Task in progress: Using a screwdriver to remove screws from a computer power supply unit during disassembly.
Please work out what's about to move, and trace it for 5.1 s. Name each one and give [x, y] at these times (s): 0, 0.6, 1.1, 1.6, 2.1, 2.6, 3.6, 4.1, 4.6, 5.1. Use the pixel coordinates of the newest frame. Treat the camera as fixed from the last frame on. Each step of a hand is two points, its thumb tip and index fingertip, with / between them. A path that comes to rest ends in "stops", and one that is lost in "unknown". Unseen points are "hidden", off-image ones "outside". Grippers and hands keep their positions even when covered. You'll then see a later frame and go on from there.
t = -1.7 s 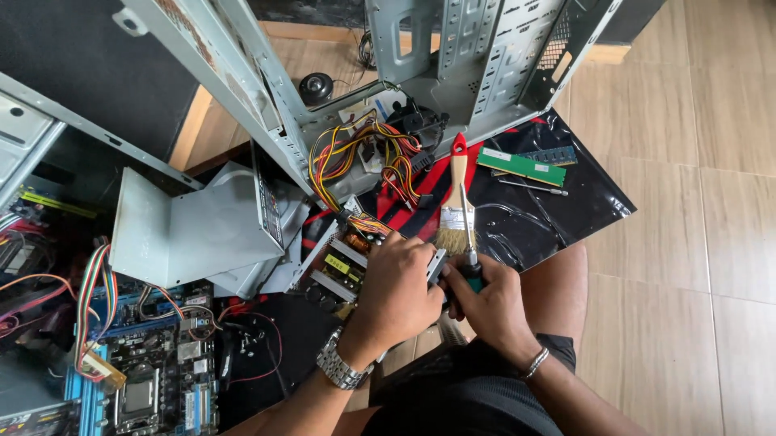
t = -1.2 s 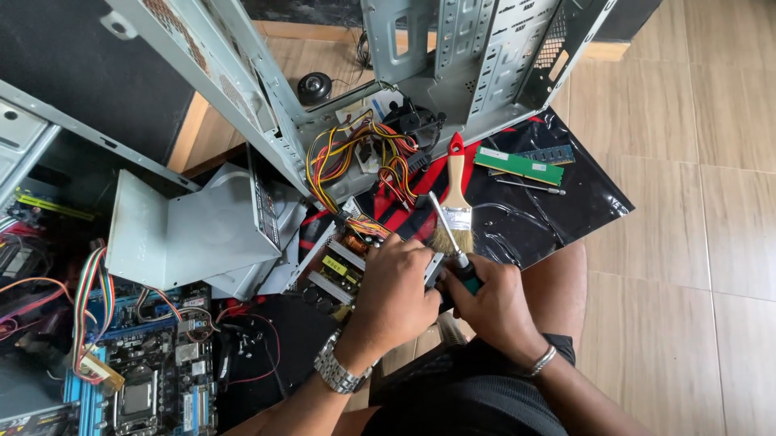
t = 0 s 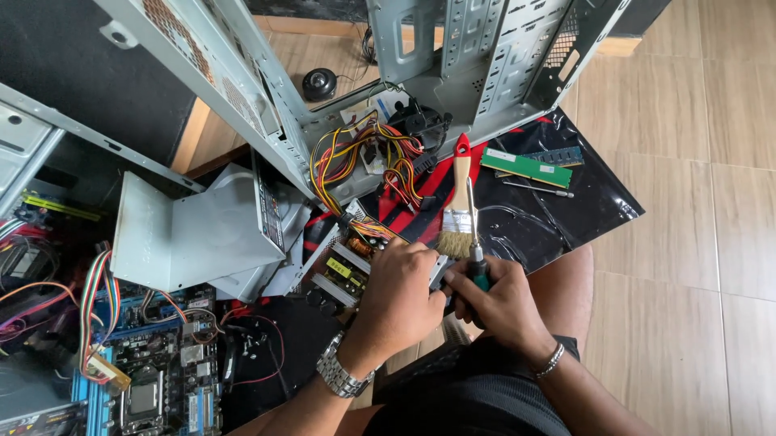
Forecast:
green-handled screwdriver: [477, 254] [469, 261] [469, 255] [458, 271] [467, 256] [463, 261] [561, 306] [512, 359] [501, 353] [505, 345]
opened power supply unit: [361, 274] [362, 272] [361, 272] [360, 273] [360, 273] [363, 271] [378, 267] stops
left hand: [432, 291]/[431, 263] [430, 293]/[430, 263] [431, 293]/[430, 266] [427, 286]/[425, 287] [428, 294]/[427, 264] [430, 291]/[428, 260] [433, 314]/[416, 281] [422, 301]/[411, 298] [421, 305]/[405, 307] [424, 303]/[411, 306]
right hand: [444, 277]/[443, 283] [446, 281]/[449, 278] [447, 278]/[445, 281] [451, 281]/[456, 277] [447, 274]/[448, 286] [453, 279]/[463, 273] [567, 333]/[557, 311] [529, 384]/[511, 347] [518, 375]/[498, 339] [527, 346]/[501, 359]

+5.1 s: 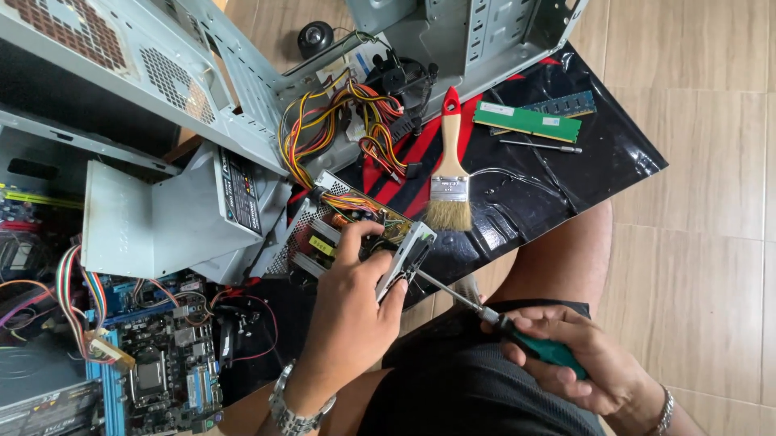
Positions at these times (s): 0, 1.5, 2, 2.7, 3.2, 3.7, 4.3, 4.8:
green-handled screwdriver: [497, 320] [497, 305] [500, 307] [506, 306] [506, 302] [504, 305] [502, 309] [498, 314]
left hand: [402, 283]/[388, 286] [403, 283]/[392, 286] [436, 261]/[404, 201] [427, 252]/[426, 226] [414, 238]/[416, 246] [417, 233]/[423, 242] [430, 229]/[427, 241] [431, 231]/[429, 248]
right hand: [520, 321]/[493, 334] [511, 331]/[514, 311] [515, 327]/[510, 304] [528, 312]/[520, 322] [521, 323]/[518, 299] [523, 316]/[512, 307] [525, 306]/[505, 303] [516, 320]/[505, 310]

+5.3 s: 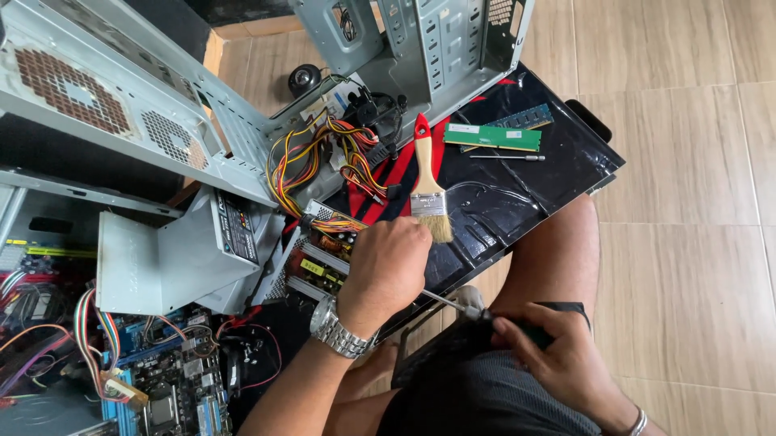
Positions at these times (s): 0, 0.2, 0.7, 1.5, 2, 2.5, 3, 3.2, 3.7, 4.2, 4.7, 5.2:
green-handled screwdriver: [485, 317] [487, 312] [483, 316] [481, 313] [483, 310] [481, 313] [487, 309] [484, 310] [482, 314] [489, 317] [592, 225] [501, 183]
left hand: [406, 249]/[411, 262] [414, 248]/[412, 259] [406, 259]/[418, 268] [408, 243]/[410, 253] [408, 248]/[410, 252] [401, 252]/[409, 266] [439, 264]/[416, 248] [462, 344]/[456, 344] [416, 295]/[438, 287] [404, 288]/[429, 275] [460, 235]/[474, 249] [475, 273]/[467, 270]
right hand: [497, 324]/[491, 333] [485, 338]/[498, 309] [511, 318]/[493, 315] [498, 321]/[488, 305] [497, 322]/[496, 304] [496, 320]/[489, 310] [506, 308]/[511, 334] [492, 328]/[497, 304] [490, 335]/[496, 310] [496, 339]/[501, 314] [607, 243]/[609, 229] [513, 191]/[514, 180]

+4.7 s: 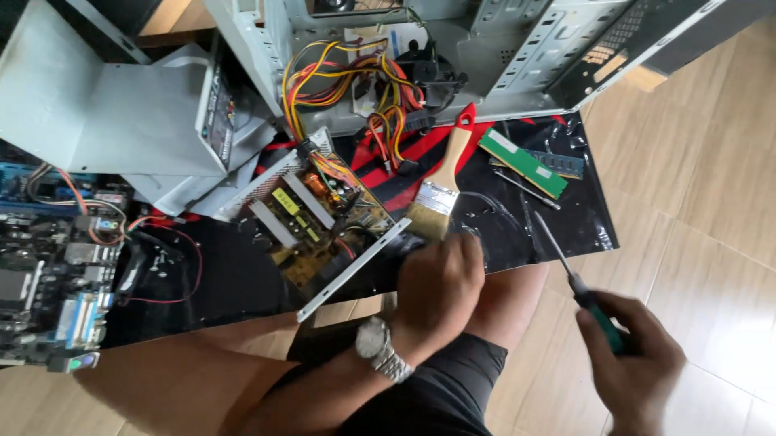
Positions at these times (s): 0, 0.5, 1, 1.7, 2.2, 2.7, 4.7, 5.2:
green-handled screwdriver: [578, 287] [523, 209] [506, 212] [506, 212] [506, 212] [525, 222] [421, 301] [401, 295]
opened power supply unit: [319, 223] [319, 223] [319, 223] [313, 226] [289, 233] [303, 230] [281, 218] [281, 216]
left hand: [461, 240]/[468, 261] [469, 287]/[463, 280] outside [317, 305]/[299, 277] [256, 290]/[246, 257] [277, 287]/[267, 256] [209, 203]/[230, 182] [199, 201]/[228, 179]
right hand: [585, 309]/[593, 298] [531, 223]/[538, 213] [445, 270]/[458, 249] [371, 268]/[401, 235] [507, 236]/[526, 218] [536, 241]/[544, 225] [468, 309]/[499, 285] [480, 347]/[510, 327]

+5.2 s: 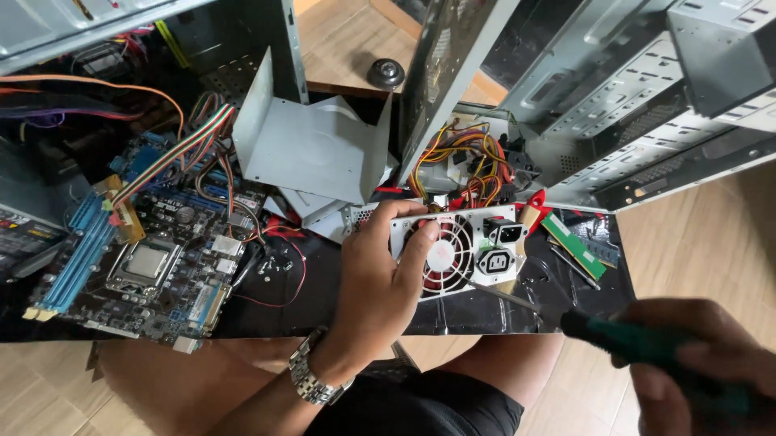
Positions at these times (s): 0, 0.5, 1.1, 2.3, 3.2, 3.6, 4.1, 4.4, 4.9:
green-handled screwdriver: [575, 323] [590, 337] [595, 361] [587, 352] [548, 369] [497, 367] [526, 391] [527, 348] [527, 353]
opened power supply unit: [443, 247] [432, 255] [431, 262] [425, 255] [435, 251] [439, 255] [439, 255] [446, 265] [461, 263]
left hand: [433, 225]/[427, 213] [436, 246]/[428, 229] [449, 278]/[441, 251] [444, 267]/[436, 242] [452, 304]/[445, 280] [439, 328]/[428, 309] [453, 329]/[420, 302] [477, 315]/[450, 297] [489, 311]/[460, 296]
right hand: [644, 368]/[672, 356] [656, 361]/[638, 335] [632, 384]/[616, 390] [609, 382]/[619, 352] [552, 388]/[561, 371] [495, 386]/[497, 370] [500, 398]/[499, 394] [483, 332]/[493, 333] [503, 323]/[503, 314]

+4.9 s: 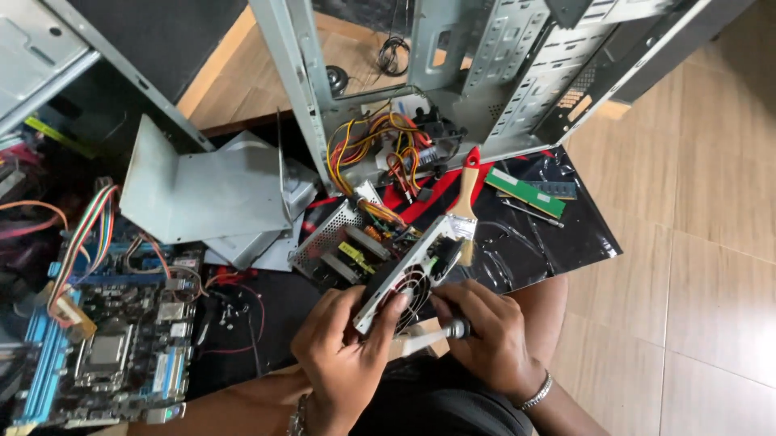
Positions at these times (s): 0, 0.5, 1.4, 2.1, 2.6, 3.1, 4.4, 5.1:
green-handled screwdriver: [451, 328] [520, 214] [516, 309] [539, 306] [533, 280] [507, 282] [522, 317] [519, 326]
opened power supply unit: [382, 257] [368, 260] [360, 269] [345, 275] [341, 274] [341, 272] [360, 274] [371, 268]
left hand: [402, 300]/[373, 294] [378, 289]/[360, 260] [362, 288]/[375, 255] [379, 295]/[386, 264] [375, 293]/[378, 262] [371, 292]/[375, 260] [402, 299]/[407, 272] [417, 312]/[417, 291]
right hand: [439, 301]/[437, 292] [514, 224]/[532, 234] [539, 336]/[529, 300] [556, 320]/[535, 306] [548, 291]/[543, 257] [531, 299]/[518, 280] [510, 424]/[526, 297] [522, 346]/[511, 315]

